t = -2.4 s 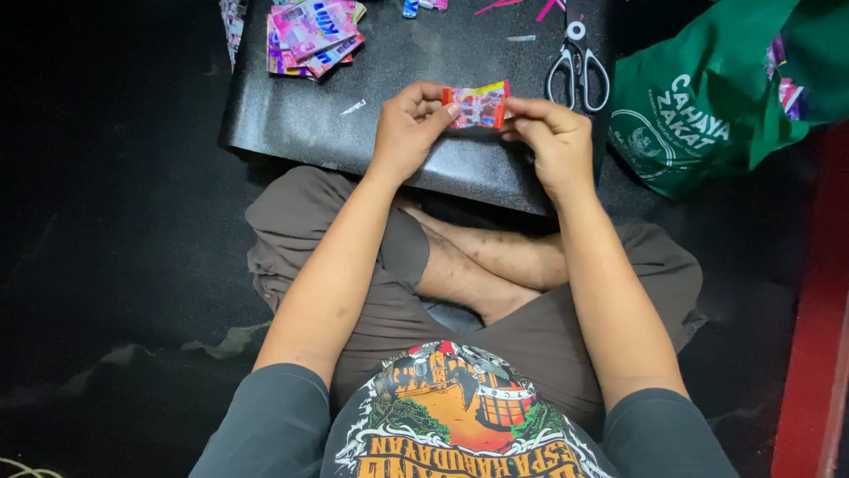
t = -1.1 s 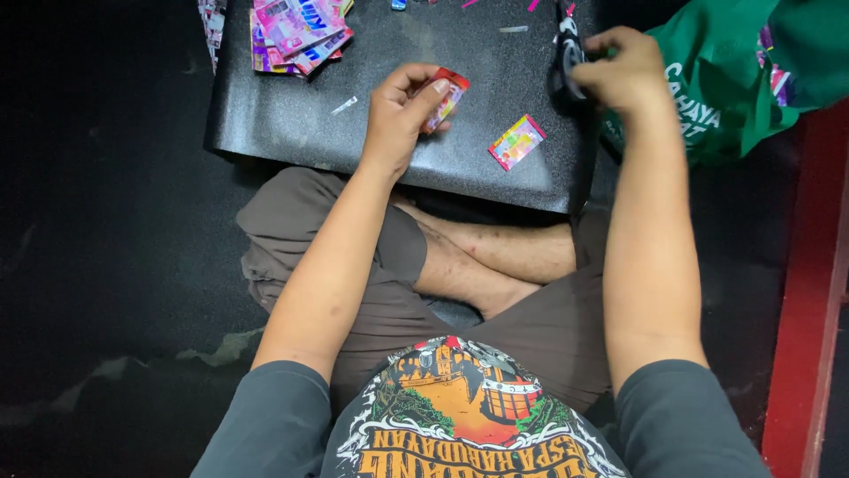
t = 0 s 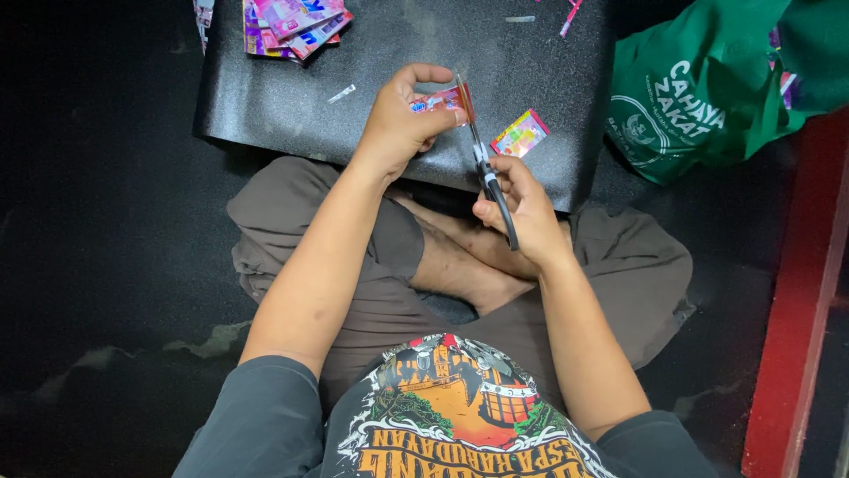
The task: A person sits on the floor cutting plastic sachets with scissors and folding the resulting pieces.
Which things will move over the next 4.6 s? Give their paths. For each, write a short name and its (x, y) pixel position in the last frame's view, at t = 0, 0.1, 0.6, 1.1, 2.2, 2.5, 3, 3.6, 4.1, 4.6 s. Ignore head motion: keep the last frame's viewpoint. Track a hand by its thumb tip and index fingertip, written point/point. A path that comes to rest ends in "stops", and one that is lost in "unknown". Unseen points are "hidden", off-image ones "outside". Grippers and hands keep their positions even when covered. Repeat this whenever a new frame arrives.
black and grey scissors: (483, 162) (481, 161) (483, 161) (482, 160) (562, 142) (554, 146) (534, 151) (529, 162) (592, 125) (616, 126)
small red sachet: (440, 104) (440, 104) (443, 106) (443, 106) (458, 98) (467, 93) (458, 107) (468, 117) (466, 115) (423, 59)
left hand: (458, 120)/(447, 79) (458, 121)/(448, 80) (462, 123)/(451, 82) (462, 124)/(451, 85) (462, 117)/(452, 89) (466, 110)/(469, 99) (456, 119)/(460, 86) (470, 124)/(466, 100) (465, 123)/(454, 76) (515, 155)/(520, 122)
right hand: (474, 210)/(485, 165) (472, 208)/(483, 166) (473, 204)/(482, 167) (471, 206)/(483, 170) (536, 175)/(550, 151) (522, 182)/(549, 157) (511, 192)/(533, 161) (507, 200)/(524, 175) (578, 157)/(606, 138) (594, 164)/(617, 144)

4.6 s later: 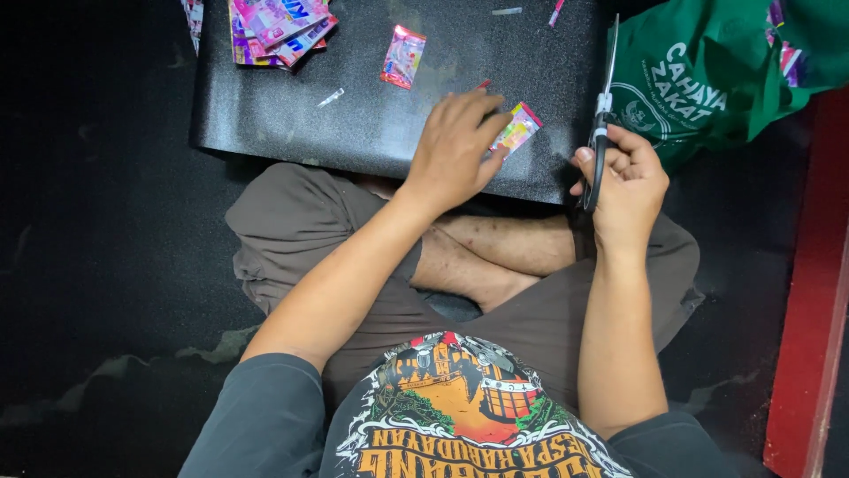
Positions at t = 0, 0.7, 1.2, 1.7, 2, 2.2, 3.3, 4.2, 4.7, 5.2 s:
black and grey scissors: (602, 113) (594, 128) (603, 134) (592, 147) (600, 138) (601, 125) (532, 157) stops
pink and yellow sachet: (517, 129) (517, 129) (517, 129) (510, 132) (510, 136) (521, 158) (499, 82) (502, 88) stops
left hand: (504, 149)/(506, 115) (546, 32)/outside (530, 40)/(533, 4) (505, 150)/(508, 99) (499, 140)/(514, 101) (525, 156)/(535, 111) (518, 93)/(521, 91) (523, 99)/(525, 100) stops
right hand: (583, 153)/(607, 131) (575, 171)/(596, 145) (584, 176)/(603, 151) (552, 184)/(579, 158) (560, 176)/(587, 151) (555, 161)/(585, 136) (509, 192)/(520, 159) stops

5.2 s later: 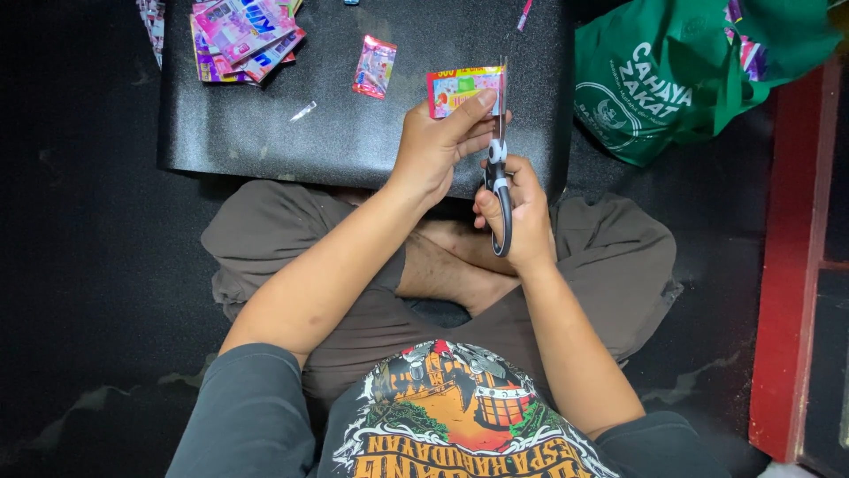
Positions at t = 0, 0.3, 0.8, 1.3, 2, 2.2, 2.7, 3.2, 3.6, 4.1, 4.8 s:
black and grey scissors: (497, 158) (496, 157) (522, 151) (511, 161) (499, 166) (499, 166) (498, 166) (498, 167) (497, 167) (494, 167) (491, 146)
pink and yellow sachet: (466, 93) (463, 93) (464, 78) (467, 98) (474, 98) (472, 99) (470, 99) (469, 101) (469, 102) (467, 101) (400, 17)
left hand: (483, 103)/(490, 103) (481, 103)/(489, 101) (468, 110)/(474, 94) (461, 108)/(459, 80) (480, 106)/(461, 78) (481, 106)/(460, 76) (479, 105)/(458, 75) (480, 106)/(457, 75) (478, 107)/(456, 76) (477, 105)/(455, 75) (397, 35)/(399, 18)
right hand: (476, 193)/(488, 166) (473, 195)/(490, 167) (504, 177)/(508, 160) (495, 194)/(499, 165) (483, 202)/(486, 170) (482, 203)/(485, 172) (482, 202)/(484, 171) (482, 201)/(484, 172) (482, 200)/(482, 176) (479, 199)/(483, 175) (478, 182)/(502, 159)

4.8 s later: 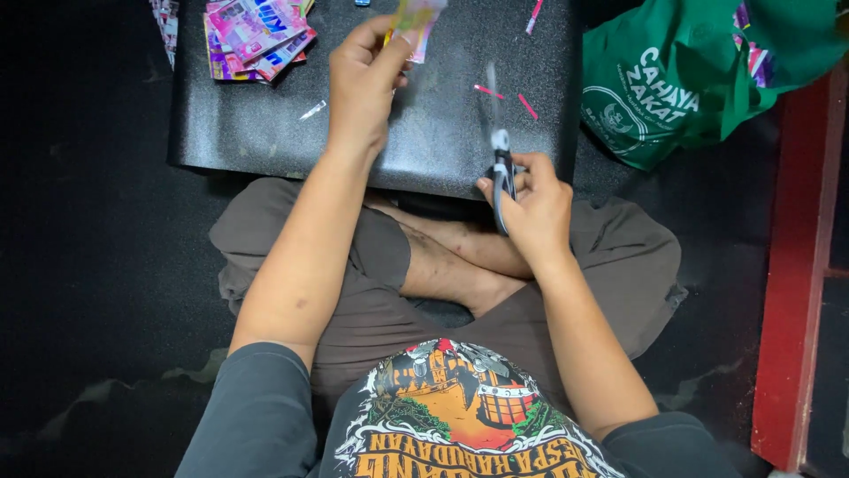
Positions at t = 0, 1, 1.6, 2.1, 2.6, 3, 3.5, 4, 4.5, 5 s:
black and grey scissors: (501, 150) (458, 134) stops
pink and yellow sachet: (417, 21) (377, 5) (380, 47) (393, 69) stops
small white plastic strip: (313, 110) (313, 110) (313, 110) (313, 110) (409, 126) (474, 137) hidden hidden hidden hidden
left hand: (410, 39)/(413, 23) (363, 42)/outside (378, 74)/(361, 50) (335, 121)/(322, 83) (346, 104)/(349, 94) (466, 128)/(449, 106) (418, 76)/(416, 48) (442, 87)/(433, 40) (436, 90)/(431, 55) (421, 74)/(421, 54)
right hand: (485, 186)/(510, 165) (492, 12)/outside (492, 13)/outside (663, 50)/(668, 29) (718, 49)/(725, 33) (480, 137)/(481, 124) unknown

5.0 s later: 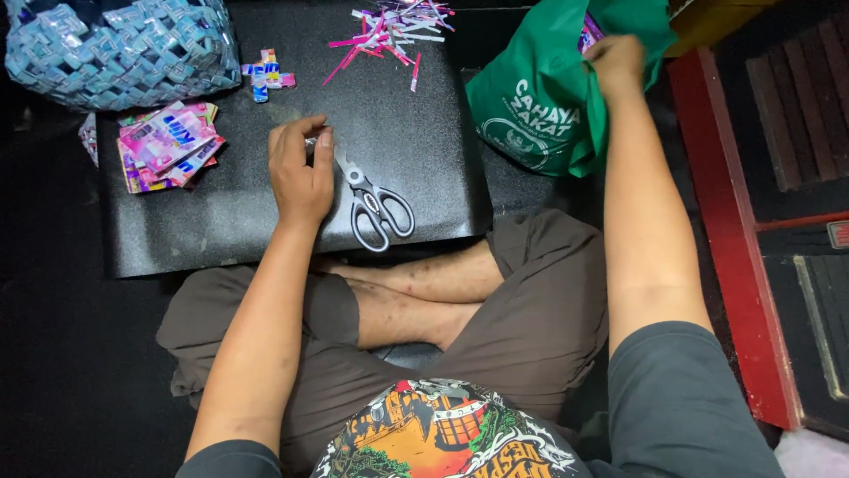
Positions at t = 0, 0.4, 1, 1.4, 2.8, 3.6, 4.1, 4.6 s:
black and grey scissors: (362, 187) (362, 187) (362, 187) (384, 183) (396, 217) stops
pink sachet with blue lettering: (590, 36) (599, 35) (379, 153) (338, 138) (362, 166) stops
left hand: (326, 138)/(322, 121) (333, 141)/(328, 125) (372, 164)/(355, 116) (341, 141)/(335, 131) (375, 170)/(361, 144) (382, 177)/(367, 155) stops
right hand: (596, 59)/(587, 54) (623, 16)/outside (413, 178)/(400, 155) (402, 226)/(409, 188) (396, 258)/(399, 222) stops

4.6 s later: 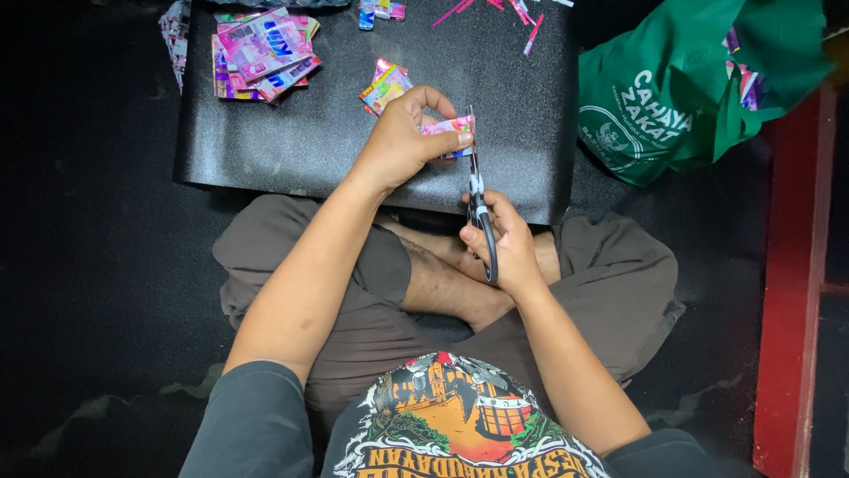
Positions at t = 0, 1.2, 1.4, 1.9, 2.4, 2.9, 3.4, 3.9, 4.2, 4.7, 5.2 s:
black and grey scissors: (476, 191) (482, 188) (499, 185) (486, 189) (485, 191) (479, 195) (481, 184) stops
pink sachet with blue lettering: (448, 135) (450, 131) (450, 125) (482, 117) (452, 111) (454, 109) (458, 115) stops
left hand: (463, 142)/(451, 119) (467, 138)/(462, 109) (455, 141)/(466, 96) (450, 112)/(454, 103) (458, 119)/(452, 105) (467, 119)/(453, 95) (474, 119)/(457, 111) (472, 112)/(454, 108) (471, 117)/(454, 113) (471, 118)/(452, 117) (472, 116)/(451, 121)
right hand: (459, 232)/(467, 198) (466, 222)/(470, 197) (478, 212)/(482, 193) (466, 219)/(473, 196) (467, 217)/(473, 198) (464, 223)/(464, 198) (468, 210)/(467, 192) stops

